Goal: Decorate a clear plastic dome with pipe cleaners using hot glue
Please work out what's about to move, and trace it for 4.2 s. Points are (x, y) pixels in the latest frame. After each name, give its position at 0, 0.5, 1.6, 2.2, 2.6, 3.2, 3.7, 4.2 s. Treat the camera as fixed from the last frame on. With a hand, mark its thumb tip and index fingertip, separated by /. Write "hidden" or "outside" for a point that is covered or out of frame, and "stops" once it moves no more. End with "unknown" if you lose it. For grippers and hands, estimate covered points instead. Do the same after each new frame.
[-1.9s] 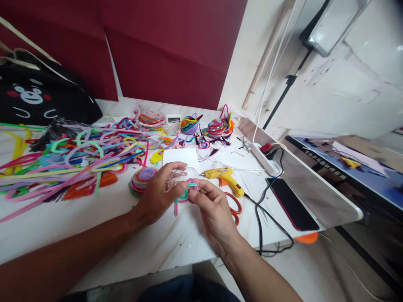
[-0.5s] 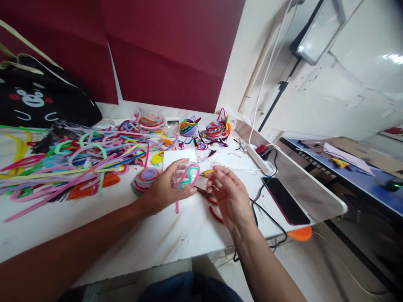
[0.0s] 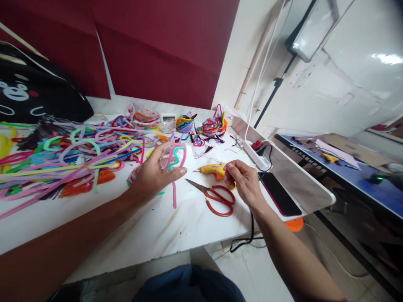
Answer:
clear plastic dome with pink and green pipe cleaners: (173, 158) (174, 159) (177, 162) (181, 167) (180, 164) (182, 165) (184, 168) (184, 169)
yellow hot glue gun: (218, 169) (218, 169) (218, 169) (219, 170) (233, 155) (239, 170) (235, 176) (232, 177)
left hand: (187, 168)/(175, 144) (187, 170)/(174, 142) (187, 172)/(177, 149) (188, 177)/(181, 152) (187, 173)/(181, 152) (187, 174)/(181, 153) (189, 177)/(184, 158) (190, 180)/(186, 160)
right hand: (226, 165)/(223, 173) (190, 198)/(193, 206) (227, 184)/(223, 186) (225, 178)/(226, 177) (237, 166)/(236, 164) (234, 185)/(236, 177) (227, 191)/(232, 185) (227, 193)/(232, 181)

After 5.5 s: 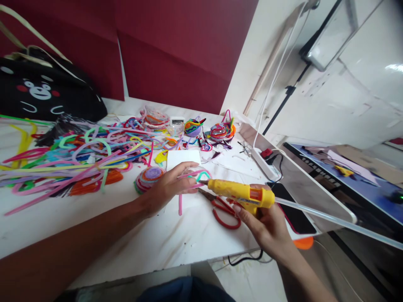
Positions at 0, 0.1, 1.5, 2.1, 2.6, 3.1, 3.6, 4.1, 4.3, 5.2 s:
yellow hot glue gun: (246, 195) (245, 195) (245, 195) (250, 184) (231, 172) stops
left hand: (197, 179)/(201, 166) (197, 179)/(200, 167) (198, 180)/(197, 171) (198, 181)/(198, 172) (196, 187)/(197, 173) (194, 184)/(194, 166) (193, 187)/(194, 165) (193, 187)/(194, 166) (194, 187)/(194, 166) (195, 174)/(198, 166)
right hand: (236, 208)/(238, 200) (236, 208)/(237, 201) (236, 211)/(239, 197) (241, 197)/(246, 196) (225, 176)/(230, 177) (224, 183)/(224, 185) (199, 188)/(203, 189) (198, 188)/(202, 189) (198, 187)/(203, 189) (204, 185)/(206, 186)

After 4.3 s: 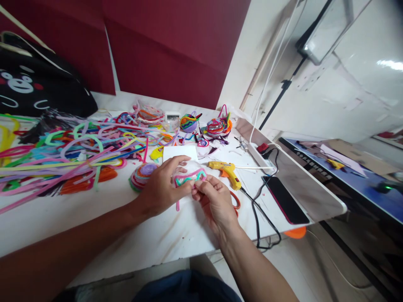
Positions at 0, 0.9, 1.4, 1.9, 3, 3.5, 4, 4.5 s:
clear plastic dome with pink and green pipe cleaners: (190, 175) (196, 175) (197, 174) (197, 174) (196, 174) (196, 174) (193, 166) (194, 168)
left hand: (191, 182)/(190, 162) (191, 169)/(194, 161) (195, 180)/(194, 160) (195, 181)/(193, 160) (192, 184)/(195, 160) (192, 183)/(194, 161) (188, 170)/(191, 157) (190, 174)/(192, 158)
right hand: (195, 182)/(200, 184) (201, 179)/(202, 181) (205, 178)/(205, 180) (205, 177)/(207, 181) (207, 177)/(206, 179) (210, 176)/(208, 180) (220, 179)/(216, 173) (228, 178)/(231, 175)

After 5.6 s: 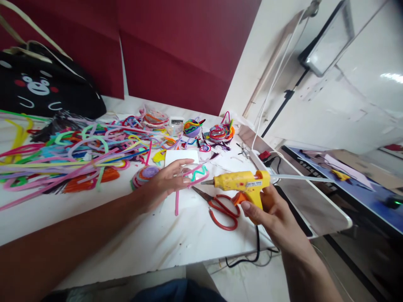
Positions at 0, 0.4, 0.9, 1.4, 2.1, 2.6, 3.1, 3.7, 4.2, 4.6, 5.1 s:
yellow hot glue gun: (246, 183) (245, 184) (243, 187) (241, 187) (242, 188) (241, 188) (241, 187) (250, 171) (229, 176) (230, 179) (230, 179)
right hand: (242, 203)/(250, 194) (239, 205)/(245, 188) (239, 205)/(246, 189) (238, 205)/(243, 191) (238, 205)/(241, 195) (237, 205)/(241, 197) (236, 204)/(240, 190) (243, 186)/(247, 183) (225, 182)/(229, 180) (215, 187)/(215, 184) (196, 187)/(197, 193)

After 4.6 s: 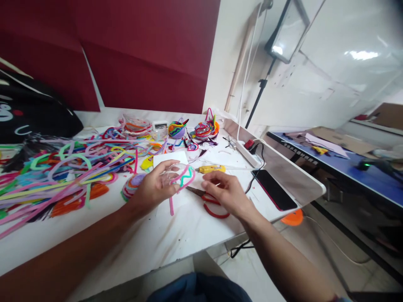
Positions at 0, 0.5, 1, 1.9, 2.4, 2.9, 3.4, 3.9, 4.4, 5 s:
clear plastic dome with pink and green pipe cleaners: (180, 177) (182, 177) (183, 178) (188, 177) (186, 179) (188, 179) stops
left hand: (181, 184)/(178, 164) (183, 185)/(177, 163) (182, 186)/(176, 163) (172, 170)/(174, 158) (172, 171)/(176, 166) (173, 174)/(180, 167) (174, 178)/(181, 169) (178, 177)/(181, 168) (181, 178)/(177, 169) (177, 175)/(179, 167)
right hand: (202, 182)/(203, 180) (182, 186)/(185, 191) (184, 188)/(185, 189) (187, 188)/(188, 191) (185, 190)/(183, 196) (185, 190)/(180, 195) (188, 189)/(184, 194) stops

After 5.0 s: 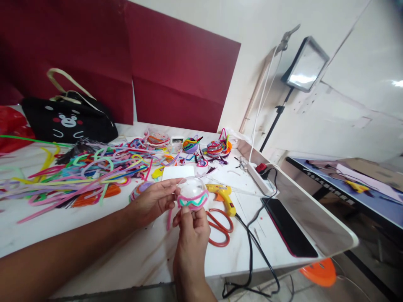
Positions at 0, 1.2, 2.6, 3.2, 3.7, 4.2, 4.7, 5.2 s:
clear plastic dome with pink and green pipe cleaners: (192, 194) (189, 190) (190, 195) (189, 197) (187, 198) (185, 193) (185, 193) (180, 186)
left hand: (180, 189)/(184, 181) (174, 186)/(180, 177) (187, 196)/(184, 184) (184, 202)/(188, 182) (185, 203)/(190, 184) (182, 197)/(187, 185) (182, 199)/(188, 186) (178, 191)/(184, 180)
right hand: (187, 205)/(183, 210) (188, 201)/(186, 208) (186, 201)/(182, 208) (187, 205)/(186, 210) (184, 207)/(181, 212) (214, 220)/(211, 214) (208, 220)/(207, 219) (215, 222)/(209, 211)

